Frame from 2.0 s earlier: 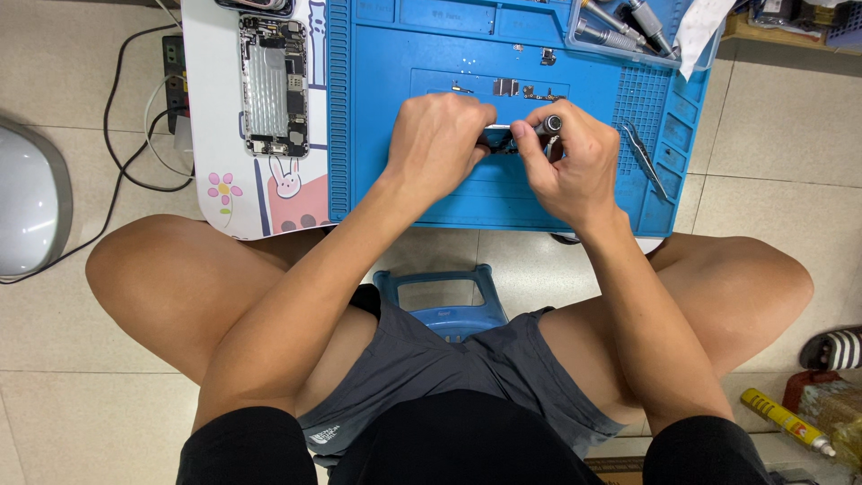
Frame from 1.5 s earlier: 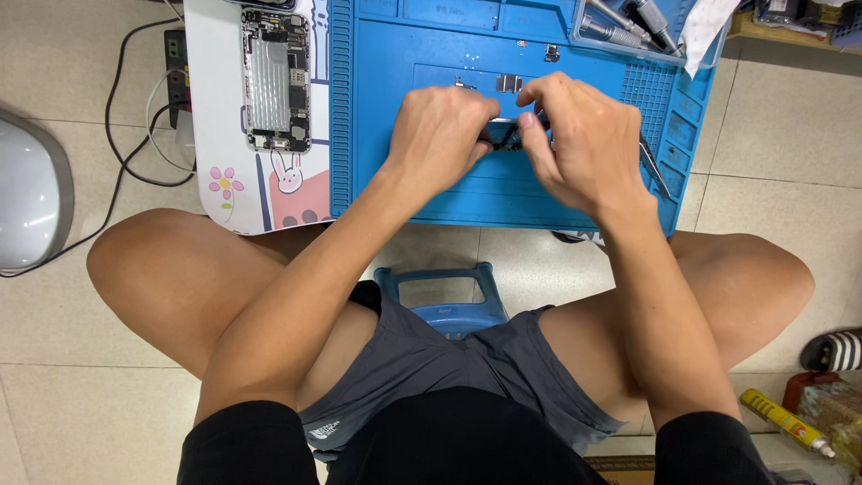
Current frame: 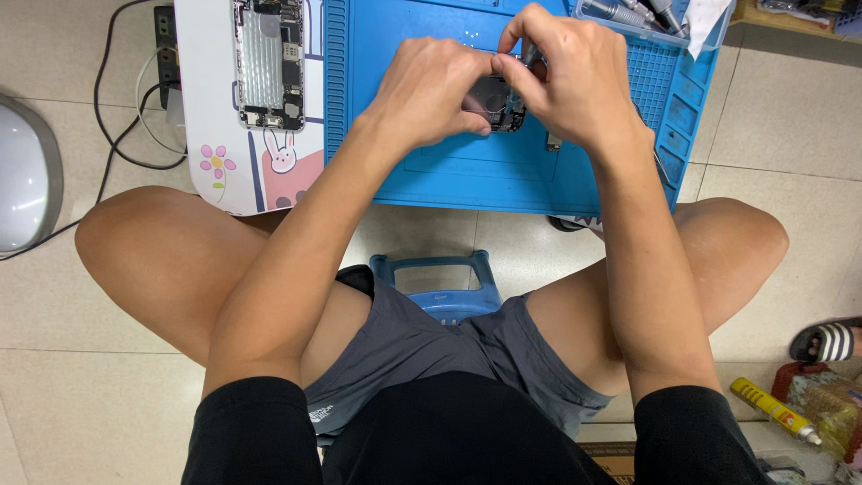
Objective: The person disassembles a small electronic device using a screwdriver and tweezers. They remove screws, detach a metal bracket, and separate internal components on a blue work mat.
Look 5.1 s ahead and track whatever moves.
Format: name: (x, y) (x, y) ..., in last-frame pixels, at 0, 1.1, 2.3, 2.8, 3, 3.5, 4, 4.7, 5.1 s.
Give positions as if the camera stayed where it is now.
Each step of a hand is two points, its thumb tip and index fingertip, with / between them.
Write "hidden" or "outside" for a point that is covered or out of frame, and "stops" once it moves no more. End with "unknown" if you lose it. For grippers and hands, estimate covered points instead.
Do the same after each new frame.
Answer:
left hand: (485, 127)/(492, 82) (481, 119)/(483, 100) (476, 115)/(471, 103) (477, 115)/(471, 102) (481, 120)/(473, 103) (478, 117)/(473, 103) (470, 114)/(475, 105) (463, 113)/(473, 107) (476, 116)/(474, 106)
right hand: (498, 59)/(509, 49) (533, 113)/(519, 93) (512, 81)/(512, 67) (525, 88)/(513, 74) (507, 77)/(521, 71) (515, 90)/(519, 72) (523, 97)/(515, 74) (508, 93)/(533, 101) (517, 96)/(536, 108)

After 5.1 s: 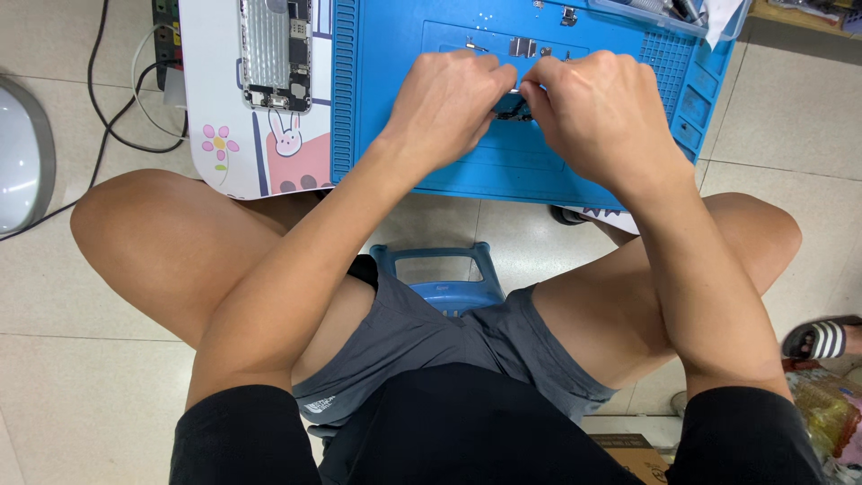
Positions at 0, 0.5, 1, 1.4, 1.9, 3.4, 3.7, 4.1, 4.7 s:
open phone housing with silver interior: (505, 105) (504, 105) (507, 106) (506, 104) (503, 101) (543, 120) (526, 96) (501, 120) (501, 129)
light blue precision screwdriver: hidden hidden hidden hidden (625, 112) (616, 140) (649, 122) (727, 78) (664, 63)
left hand: (488, 103)/(487, 94) (486, 107)/(488, 97) (485, 107)/(491, 94) (484, 107)/(488, 94) (478, 100)/(482, 98) (582, 136)/(571, 112) (557, 103)/(547, 94) (511, 126)/(514, 80) (510, 131)/(520, 99)
right hand: (533, 83)/(552, 96) (523, 83)/(528, 79) (538, 89)/(534, 72) (529, 91)/(538, 69) (637, 88)/(631, 77) (570, 136)/(561, 134) (602, 114)/(592, 103) (711, 59)/(702, 61) (664, 74)/(662, 61)

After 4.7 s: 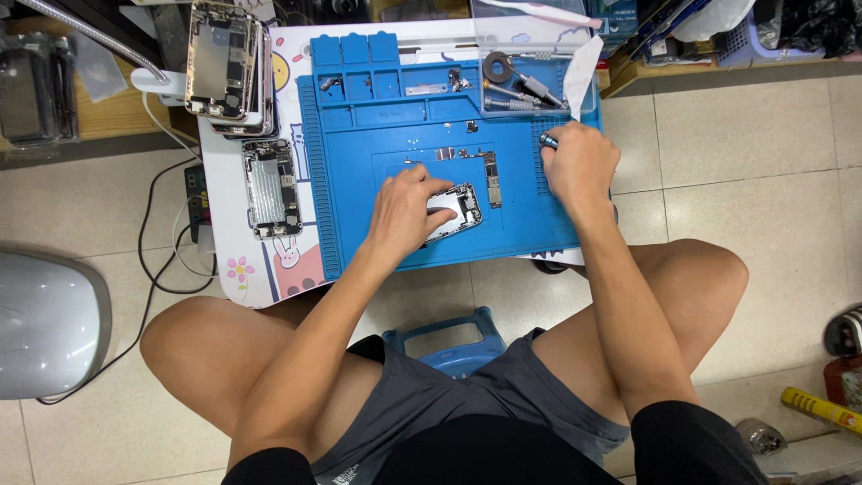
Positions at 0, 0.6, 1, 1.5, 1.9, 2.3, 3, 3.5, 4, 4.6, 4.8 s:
light blue precision screwdriver: (550, 140) (540, 139) (528, 201) (513, 270) (466, 287) (464, 277) (476, 276) (499, 211) (495, 211) (541, 214) (573, 152)
left hand: (449, 213)/(449, 189) (451, 217)/(450, 193) (451, 219)/(448, 193) (454, 224)/(449, 197) (445, 289)/(461, 289) (448, 268)/(460, 276) (460, 273)/(469, 271) (463, 208)/(467, 203) (446, 204)/(454, 204) (445, 223)/(455, 226) (451, 179)/(461, 179)
right hand: (552, 147)/(548, 139) (542, 149)/(550, 142) (519, 210)/(523, 196) (499, 265)/(491, 266) (457, 293)/(454, 283) (459, 285)/(454, 273) (467, 284)/(464, 278) (469, 212)/(478, 208) (461, 213)/(468, 208) (578, 185)/(517, 204) (561, 133)/(534, 146)

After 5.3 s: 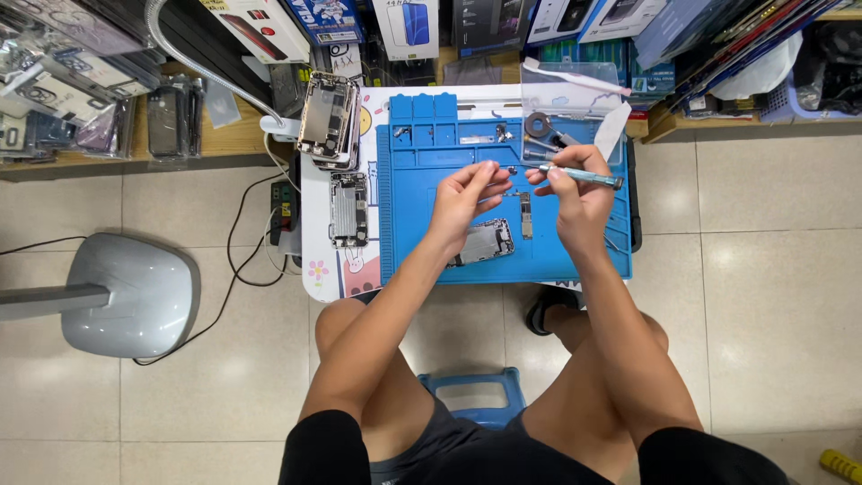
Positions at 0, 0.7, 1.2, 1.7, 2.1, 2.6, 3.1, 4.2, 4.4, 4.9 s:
light blue precision screwdriver: (576, 174) (553, 173) (549, 164) (539, 161) (538, 159) (534, 158) (545, 170) stops
left hand: (492, 163)/(501, 165) (471, 177)/(482, 175) (488, 168)/(500, 167) (477, 159)/(492, 157) (476, 157)/(492, 154) (467, 158)/(486, 155) (482, 165)/(500, 165) stops
right hand: (550, 164)/(550, 162) (530, 163)/(530, 169) (526, 155)/(526, 162) (517, 152)/(519, 157) (511, 150)/(514, 153) (506, 150)/(508, 152) (521, 162)/(523, 162) (514, 164)/(516, 165) stops

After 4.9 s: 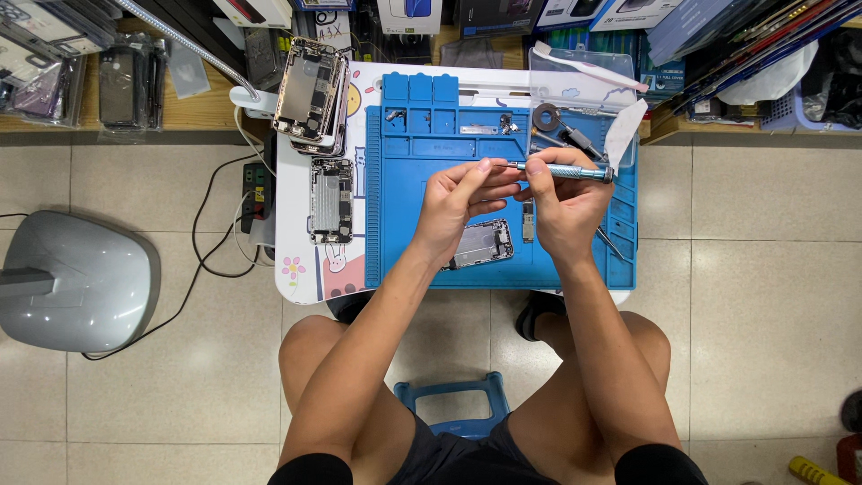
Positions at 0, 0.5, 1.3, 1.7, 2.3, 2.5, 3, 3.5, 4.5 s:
open phone housing with silver interior: (477, 245) (477, 245) (475, 241) (460, 216) stops
light blue precision screwdriver: (562, 170) (562, 169) (592, 210) (560, 203) (511, 207) (505, 207) (489, 207) (484, 209) (479, 209)
left hand: (489, 162)/(510, 162) (481, 162)/(503, 161) (473, 264)/(490, 211) (456, 220)/(481, 190) (441, 213)/(460, 207) (442, 216)/(462, 206) (444, 217)/(456, 217) (445, 213)/(453, 224) (443, 212)/(451, 224)
right hand: (531, 159)/(531, 160) (530, 157)/(530, 158) (561, 206)/(565, 201) (529, 207)/(535, 200) (490, 212)/(499, 210) (485, 205)/(491, 213) (472, 211)/(480, 213) (468, 208)/(475, 215) (465, 211)/(469, 202)

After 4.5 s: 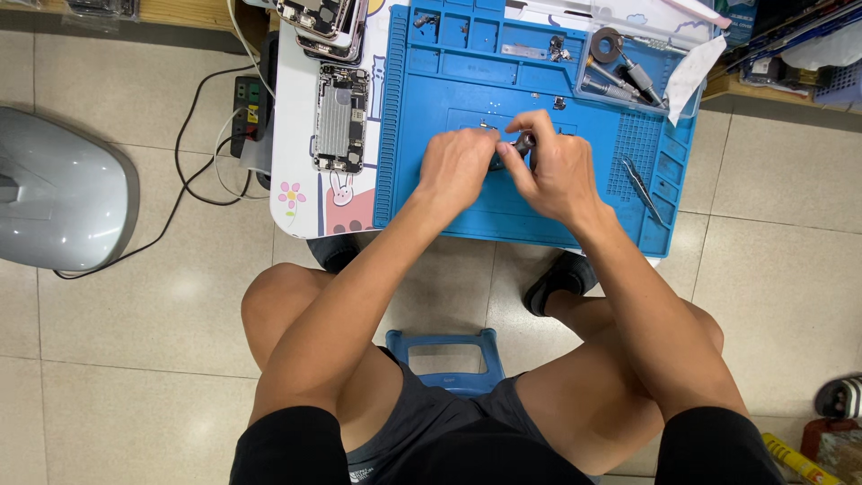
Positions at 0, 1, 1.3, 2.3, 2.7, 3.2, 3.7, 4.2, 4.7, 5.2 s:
light blue precision screwdriver: (523, 143) (564, 132) (562, 134) (552, 133) (553, 132) (557, 132) (568, 126) (549, 144) (539, 146) (537, 146)
left hand: (472, 146)/(481, 161) (519, 157)/(521, 128) (519, 150)/(514, 134) (506, 148)/(512, 145) (503, 147)/(512, 145) (503, 147)/(510, 146) (493, 166)/(502, 147) (470, 154)/(493, 148) (471, 152)/(492, 151) (472, 151)/(488, 156)
right hand: (504, 143)/(511, 133) (579, 112)/(579, 110) (578, 116)/(575, 110) (567, 116)/(566, 110) (570, 113)/(570, 107) (572, 112)/(572, 107) (586, 106)/(586, 99) (537, 134)/(536, 132) (524, 139)/(526, 135) (523, 140)/(523, 135)

